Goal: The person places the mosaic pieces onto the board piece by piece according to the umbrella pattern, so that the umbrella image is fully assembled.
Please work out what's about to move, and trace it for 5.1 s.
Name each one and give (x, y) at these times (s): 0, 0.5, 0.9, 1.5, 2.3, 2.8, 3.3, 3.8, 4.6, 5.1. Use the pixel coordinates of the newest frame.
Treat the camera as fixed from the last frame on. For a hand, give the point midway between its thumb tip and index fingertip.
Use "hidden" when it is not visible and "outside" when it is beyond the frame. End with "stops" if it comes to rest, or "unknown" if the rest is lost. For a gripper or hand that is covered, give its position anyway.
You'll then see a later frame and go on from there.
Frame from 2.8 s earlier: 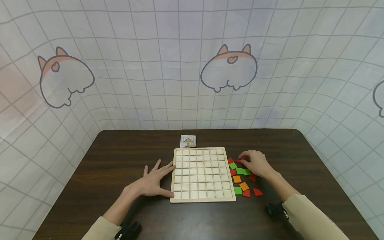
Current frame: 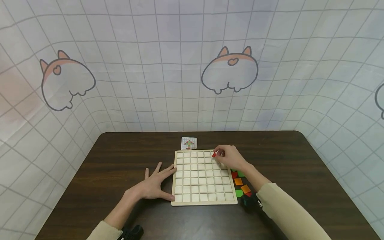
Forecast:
small red triangle tile: (214, 155) (208, 155) (205, 155) (201, 160) stops
right hand: (213, 154) (207, 153) (204, 153) (200, 158) (202, 157) (214, 157) (226, 159) (231, 162) (230, 158) (232, 158)

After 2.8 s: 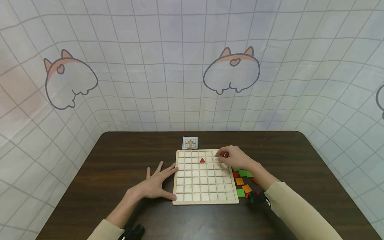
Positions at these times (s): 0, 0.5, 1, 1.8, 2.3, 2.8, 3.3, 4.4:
red quarter-circle tile: hidden hidden (233, 162) (233, 161) (234, 160) (234, 157) (225, 157) (204, 163)
right hand: (215, 157) (227, 159) (232, 162) (231, 158) (233, 158) (232, 156) (223, 156) (204, 162)

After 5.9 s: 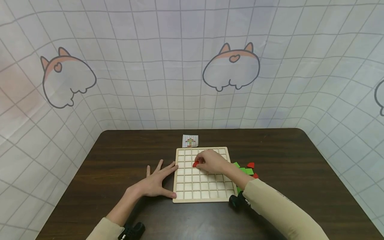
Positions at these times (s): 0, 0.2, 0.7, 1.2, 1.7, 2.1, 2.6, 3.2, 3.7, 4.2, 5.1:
green square tile: (236, 165) (236, 165) (236, 165) (236, 165) (236, 165) (235, 165) (236, 162) (235, 160) (234, 156) (226, 155) (211, 159)
right hand: (195, 162) (195, 163) (197, 162) (212, 160) (229, 158) (233, 160) (234, 158) (234, 159) (233, 155) (226, 154) (210, 159)

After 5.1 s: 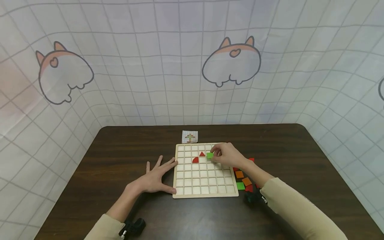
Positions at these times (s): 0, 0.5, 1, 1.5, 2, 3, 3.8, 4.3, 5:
green square tile: (210, 155) (205, 158) (203, 159) stops
right hand: (209, 155) (205, 157) (203, 158) (203, 159) (204, 158) (233, 155) (248, 159) (246, 158) (244, 158)

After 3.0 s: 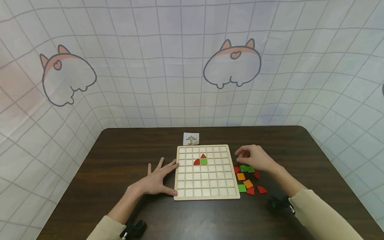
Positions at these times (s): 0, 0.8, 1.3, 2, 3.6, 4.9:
red quarter-circle tile: hidden (252, 163) (250, 162) (248, 161) (221, 156) (210, 161)
right hand: (234, 156) (250, 161) (248, 160) (245, 160) (217, 156) (208, 160)

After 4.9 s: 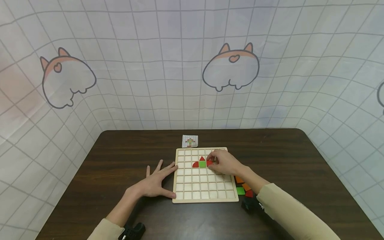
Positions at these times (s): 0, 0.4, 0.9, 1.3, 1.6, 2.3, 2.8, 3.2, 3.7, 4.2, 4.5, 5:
red quarter-circle tile: (236, 172) (236, 172) (236, 172) (236, 172) (236, 172) (235, 171) (236, 166) (236, 161) stops
right hand: (207, 162) (208, 160) (216, 158) (223, 158) (229, 161) (234, 166) (234, 161) (235, 157) stops

